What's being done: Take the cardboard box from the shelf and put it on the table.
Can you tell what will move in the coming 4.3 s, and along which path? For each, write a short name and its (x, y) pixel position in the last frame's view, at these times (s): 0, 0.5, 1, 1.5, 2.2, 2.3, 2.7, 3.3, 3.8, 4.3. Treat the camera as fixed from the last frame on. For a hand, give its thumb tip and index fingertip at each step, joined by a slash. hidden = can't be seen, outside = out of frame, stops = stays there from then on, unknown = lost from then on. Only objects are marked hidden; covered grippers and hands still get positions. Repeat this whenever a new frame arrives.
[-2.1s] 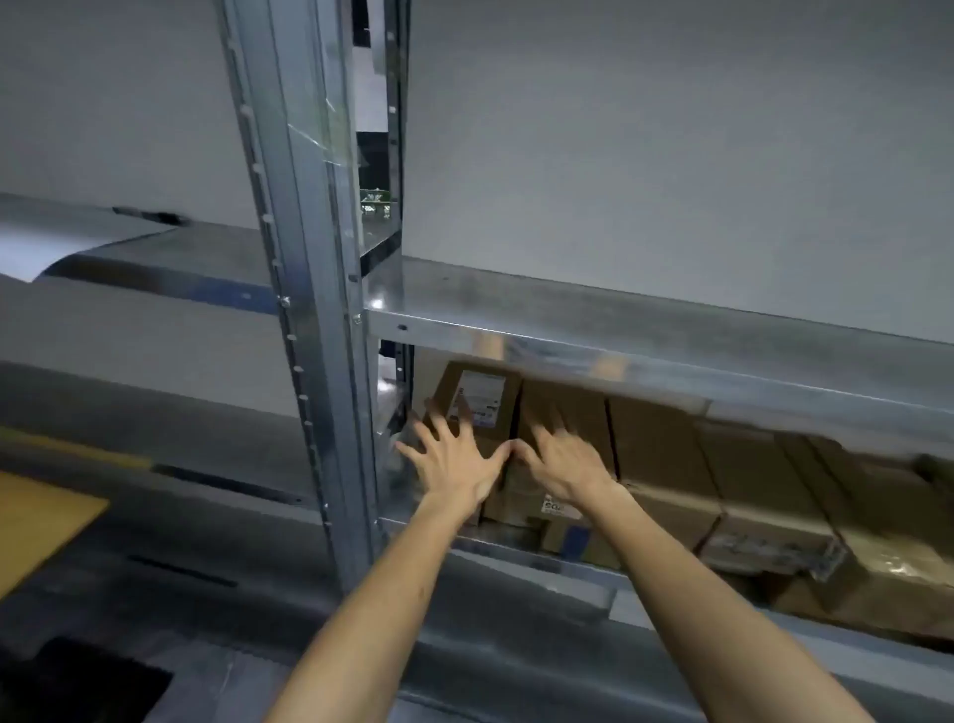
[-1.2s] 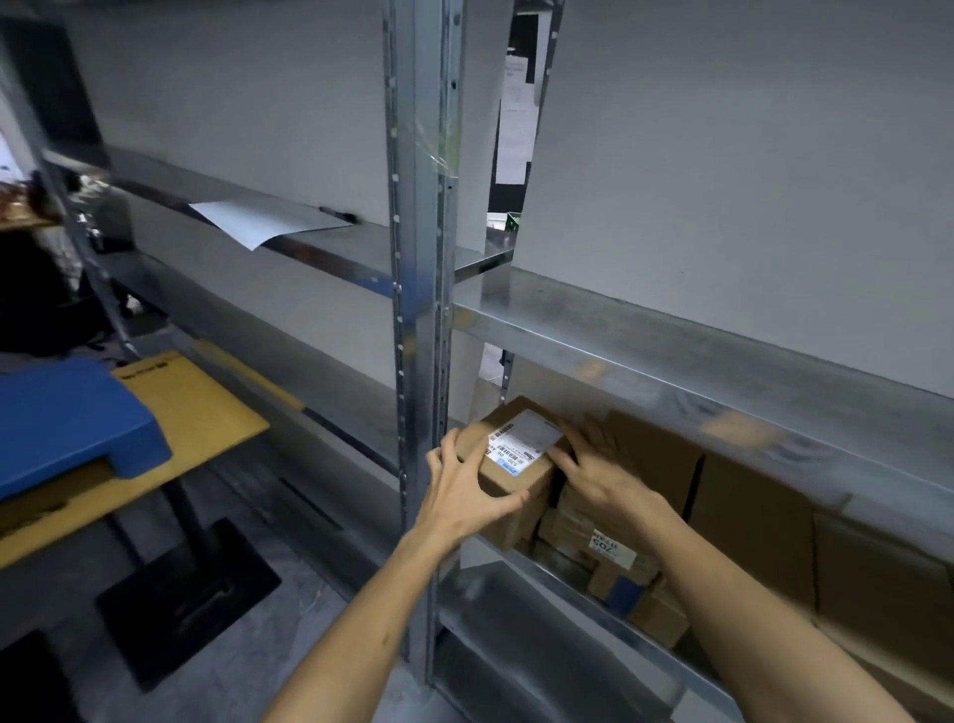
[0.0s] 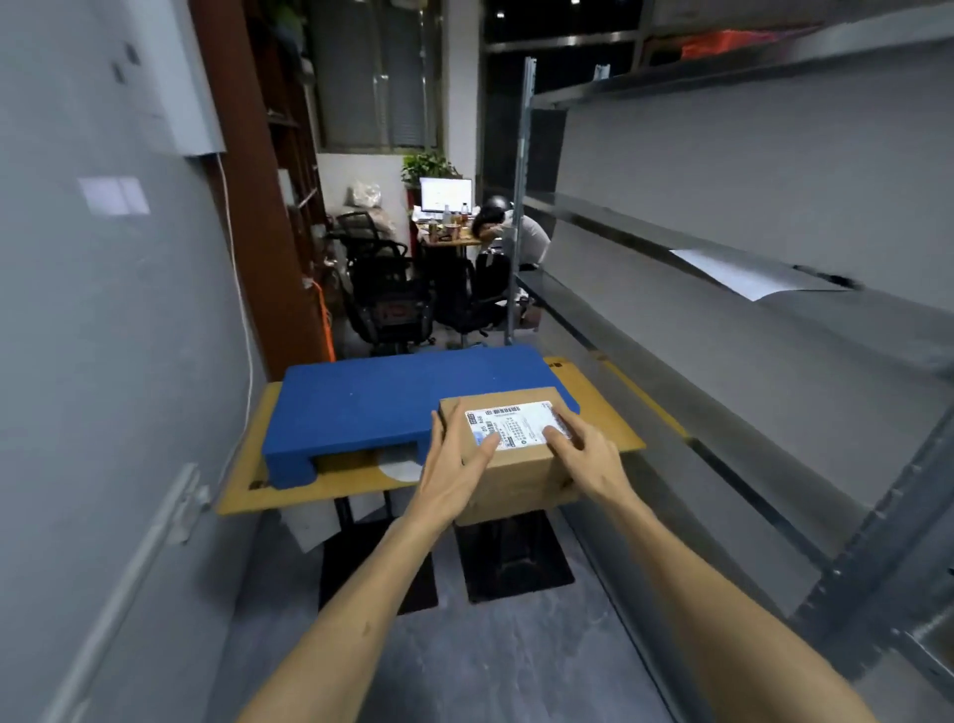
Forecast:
small cardboard box with white top label: (510, 447) (399, 385) (358, 361) (321, 357) stops
left hand: (500, 432)/(474, 393) (369, 362)/(347, 350) (335, 346)/(323, 333) (295, 342)/(297, 335) (293, 335)/(294, 344) (294, 335)/(294, 345) (293, 330)/(283, 344) (383, 308)/(380, 286) (548, 346)/(556, 314) (826, 484)/(853, 435)
right hand: (547, 427)/(553, 404) (424, 364)/(430, 351) (376, 342)/(385, 331) (331, 341)/(343, 332) (327, 335)/(340, 328) (327, 335)/(340, 328) (328, 329)/(342, 322) (408, 296)/(427, 286) (599, 346)/(634, 335) (953, 548)/outside

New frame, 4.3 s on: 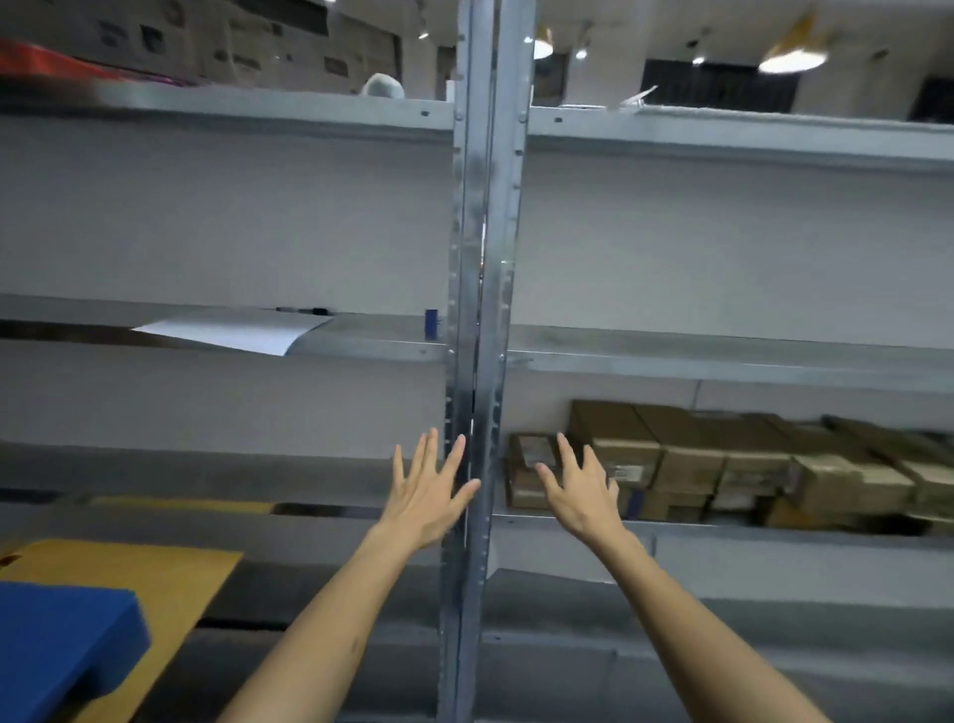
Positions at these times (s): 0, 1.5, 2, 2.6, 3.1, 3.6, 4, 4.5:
wide plain cardboard box with small sticker: (614, 440) (609, 439) (600, 443) (578, 488) (291, 632) outside outside outside
left hand: (475, 476)/(458, 431) (618, 434)/(600, 423) (606, 442)/(588, 428) (573, 481)/(559, 454) (256, 689)/(209, 648) outside outside outside
right hand: (542, 463)/(563, 435) (643, 436)/(644, 426) (633, 437)/(628, 426) (612, 484)/(607, 465) (361, 604)/(356, 548) outside outside outside

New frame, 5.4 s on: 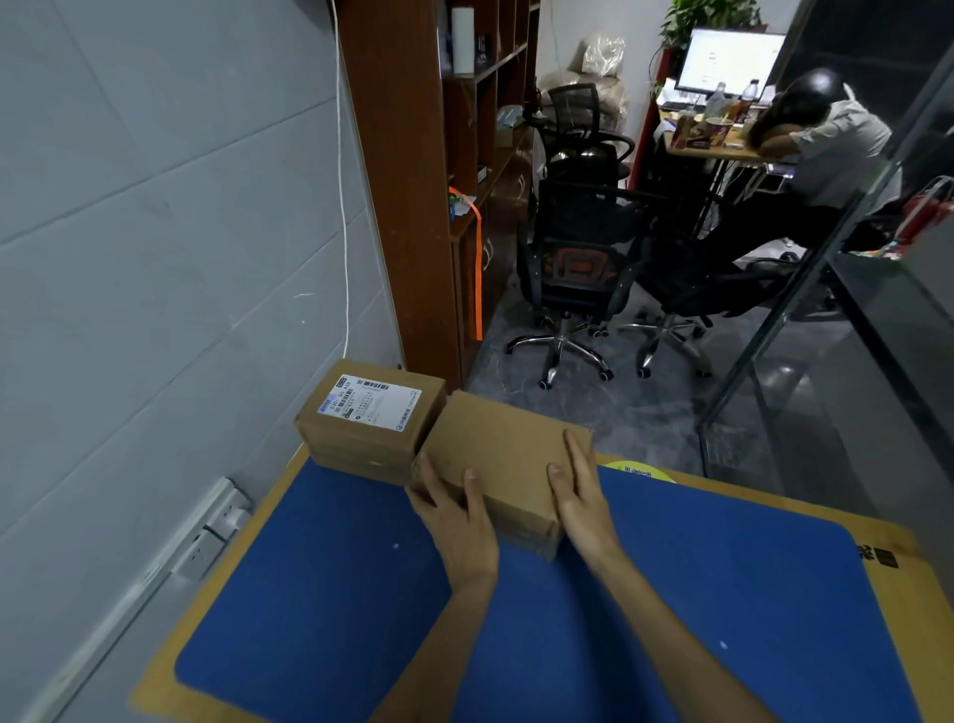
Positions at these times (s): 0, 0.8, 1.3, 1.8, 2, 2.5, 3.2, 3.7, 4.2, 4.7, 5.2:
left hand: (471, 470)/(422, 450) (491, 539)/(448, 482) outside unknown
right hand: (550, 461)/(565, 427) (598, 526)/(631, 483) outside unknown

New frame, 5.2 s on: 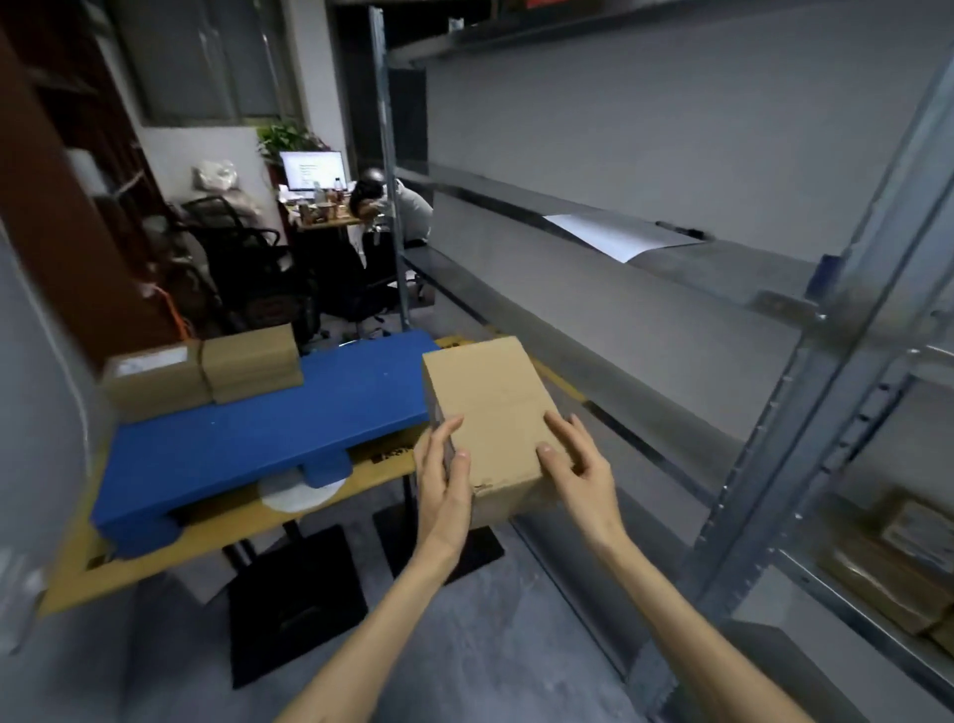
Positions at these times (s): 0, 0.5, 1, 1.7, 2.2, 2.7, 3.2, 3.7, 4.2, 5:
cardboard box with handwritten side label: (492, 425) (345, 381) (363, 345) (359, 343) (338, 346) stops
left hand: (465, 448)/(468, 416) (340, 407)/(328, 385) (362, 344)/(334, 328) (330, 338)/(309, 329) (320, 340)/(293, 340) (316, 337)/(292, 336) (338, 335)/(317, 330) (392, 340)/(377, 324) (532, 382)/(526, 354) outside
right hand: (540, 445)/(543, 411) (377, 391)/(402, 357) (391, 341)/(396, 321) (381, 325)/(381, 309) (365, 334)/(363, 326) (359, 328)/(356, 321) (375, 322)/(377, 315) (434, 331)/(441, 317) (579, 386)/(604, 366) outside

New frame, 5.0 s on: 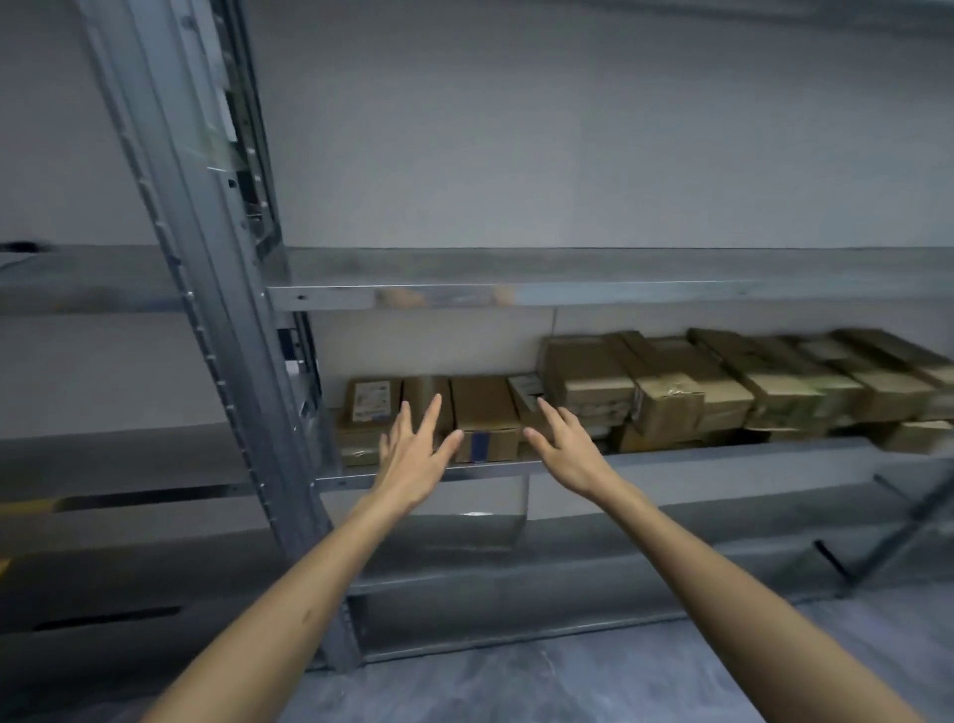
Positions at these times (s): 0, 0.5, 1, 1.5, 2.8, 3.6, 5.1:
taped cardboard box with marked end: (587, 380) (587, 380) (591, 373) (585, 377) (193, 613) outside outside
left hand: (458, 430)/(436, 394) (578, 403)/(553, 382) (583, 367)/(564, 354) (576, 368)/(559, 354) (134, 667)/(87, 623) outside outside
right hand: (527, 427)/(540, 398) (638, 415)/(647, 396) (617, 367)/(628, 364) (602, 370)/(607, 368) (245, 579)/(215, 538) outside outside

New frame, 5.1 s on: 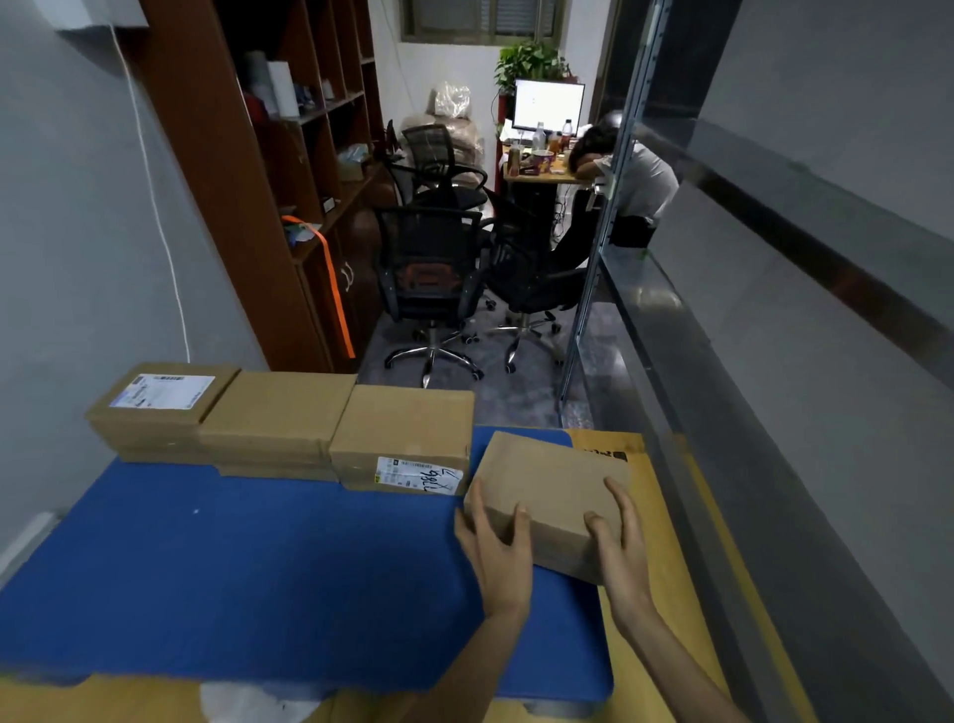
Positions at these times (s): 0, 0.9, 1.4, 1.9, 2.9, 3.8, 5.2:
taped cardboard box with marked end: (549, 499) (538, 438) (539, 440) (519, 471) hidden hidden hidden
left hand: (525, 506)/(479, 475) (526, 455)/(478, 436) (521, 461)/(478, 434) (530, 566)/(496, 497) unknown
right hand: (589, 516)/(603, 479) (571, 444)/(577, 417) (573, 449)/(587, 421) (634, 597)/(669, 550) unknown

